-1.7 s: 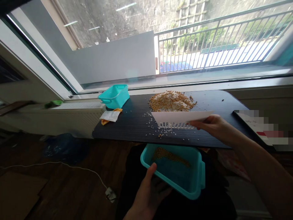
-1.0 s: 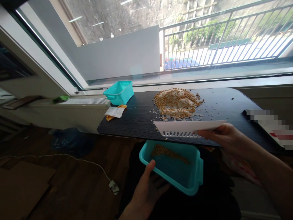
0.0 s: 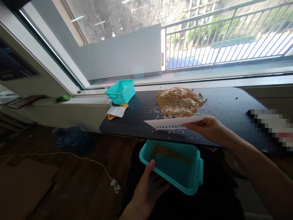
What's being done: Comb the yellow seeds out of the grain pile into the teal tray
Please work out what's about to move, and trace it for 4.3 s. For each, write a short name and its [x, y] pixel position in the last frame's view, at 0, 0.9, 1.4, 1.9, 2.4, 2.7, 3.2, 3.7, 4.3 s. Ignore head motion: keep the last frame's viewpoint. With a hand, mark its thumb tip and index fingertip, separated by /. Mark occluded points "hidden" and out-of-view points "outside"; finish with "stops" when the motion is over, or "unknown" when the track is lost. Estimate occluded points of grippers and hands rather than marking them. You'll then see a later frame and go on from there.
white slotted comb card: [175, 122] [196, 111] [200, 107] [194, 111] [193, 115] [207, 112] [216, 108] [211, 110] [209, 121]
teal tray with seeds: [172, 166] [171, 167] [180, 168] [183, 170] [184, 171] [187, 173] [210, 181] [199, 178] [194, 174]
left hand: [153, 159]/[161, 161] [151, 160]/[160, 163] [160, 158]/[164, 158] [163, 160]/[170, 164] [163, 162]/[170, 165] [166, 162]/[174, 167] [180, 169]/[187, 172] [174, 168]/[184, 172] [171, 161]/[180, 166]
right hand: [184, 125]/[182, 124] [206, 117]/[205, 117] [210, 109]/[208, 108] [206, 114]/[203, 112] [204, 118]/[201, 117] [214, 117]/[215, 116] [223, 115]/[225, 114] [221, 117]/[221, 115] [221, 124]/[221, 122]

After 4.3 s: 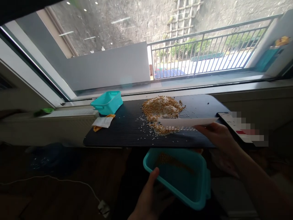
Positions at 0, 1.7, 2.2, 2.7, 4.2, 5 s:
white slotted comb card: [185, 124] [191, 133] [192, 137] hidden [180, 123] [182, 129]
right hand: [194, 126]/[195, 125] [201, 136]/[201, 135] [202, 139]/[201, 139] unknown

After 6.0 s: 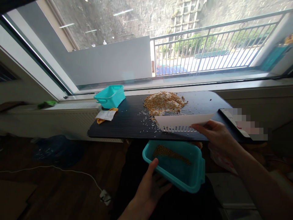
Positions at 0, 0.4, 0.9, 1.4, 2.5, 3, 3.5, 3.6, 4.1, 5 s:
white slotted comb card: [182, 123] [182, 120] [187, 122] [176, 122] [169, 120] [171, 123] [183, 126] [186, 121] [181, 118] [181, 122]
right hand: [192, 124]/[193, 122] [190, 122]/[191, 120] [197, 125]/[198, 124] [184, 124]/[185, 121] [179, 121]/[178, 119] [181, 124]/[182, 121] [192, 127]/[191, 125] [194, 124]/[193, 122] [190, 120]/[190, 118] [191, 125]/[191, 122]

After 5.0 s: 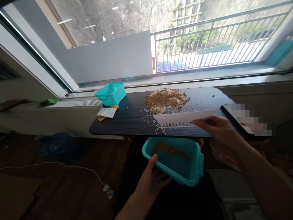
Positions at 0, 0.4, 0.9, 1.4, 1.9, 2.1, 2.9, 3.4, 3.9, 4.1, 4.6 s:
white slotted comb card: [183, 119] [183, 126] [183, 116] [184, 120] [183, 121] [187, 109] [191, 114] [196, 122] [193, 121] [199, 124] [208, 118]
teal tray with seeds: [173, 159] [173, 160] [173, 160] [173, 160] [170, 159] [168, 158] [174, 161] [179, 162] stops
left hand: [155, 154]/[162, 157] [155, 153]/[162, 157] [155, 154]/[162, 157] [155, 153]/[162, 157] [152, 153]/[159, 156] [151, 153]/[158, 156] [156, 154]/[163, 157] [160, 154]/[167, 158] stops
right hand: [193, 122]/[193, 118] [194, 127]/[193, 124] [193, 118]/[194, 116] [194, 122]/[194, 120] [194, 124]/[193, 122] [195, 114]/[195, 113] [201, 118]/[202, 118] [206, 125]/[208, 124] [205, 124]/[206, 123] [210, 127]/[212, 126] [216, 125]/[216, 123]

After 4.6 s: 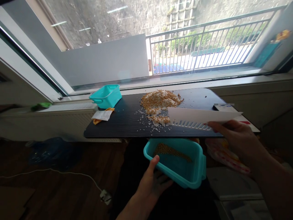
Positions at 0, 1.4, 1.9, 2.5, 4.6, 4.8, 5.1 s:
white slotted comb card: [201, 118] [189, 118] [186, 120] [185, 116] [205, 117] [209, 120] [204, 120]
right hand: [208, 124]/[209, 122] [199, 121]/[201, 121] [194, 122]/[195, 121] [192, 119]/[193, 118] [213, 124]/[216, 126] [217, 125]/[220, 126] [214, 125]/[217, 125]

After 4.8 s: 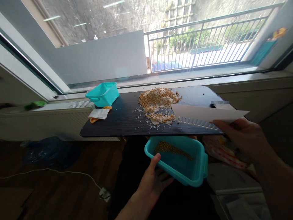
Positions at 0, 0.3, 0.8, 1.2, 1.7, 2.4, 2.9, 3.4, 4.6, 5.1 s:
white slotted comb card: [206, 117] [201, 117] [201, 125] [193, 115] [190, 119] [180, 117] [175, 114] [167, 117] [181, 109] [183, 113]
teal tray with seeds: [176, 159] [176, 160] [177, 160] [177, 160] [176, 160] [172, 159] [168, 158] [165, 157] [164, 157] [169, 158]
left hand: [157, 152]/[164, 156] [157, 153]/[164, 156] [157, 153]/[164, 156] [158, 153]/[164, 156] [157, 153]/[163, 156] [153, 153]/[160, 156] [150, 152]/[158, 155] [149, 152]/[156, 154] [148, 152]/[155, 155] [151, 152]/[158, 155]
right hand: [213, 122]/[217, 123] [210, 122]/[214, 122] [211, 127]/[214, 127] [202, 119]/[206, 121] [201, 122]/[204, 123] [189, 120]/[191, 120] [183, 117]/[183, 115] [176, 119]/[177, 118] [189, 112]/[190, 112] [191, 116]/[192, 115]

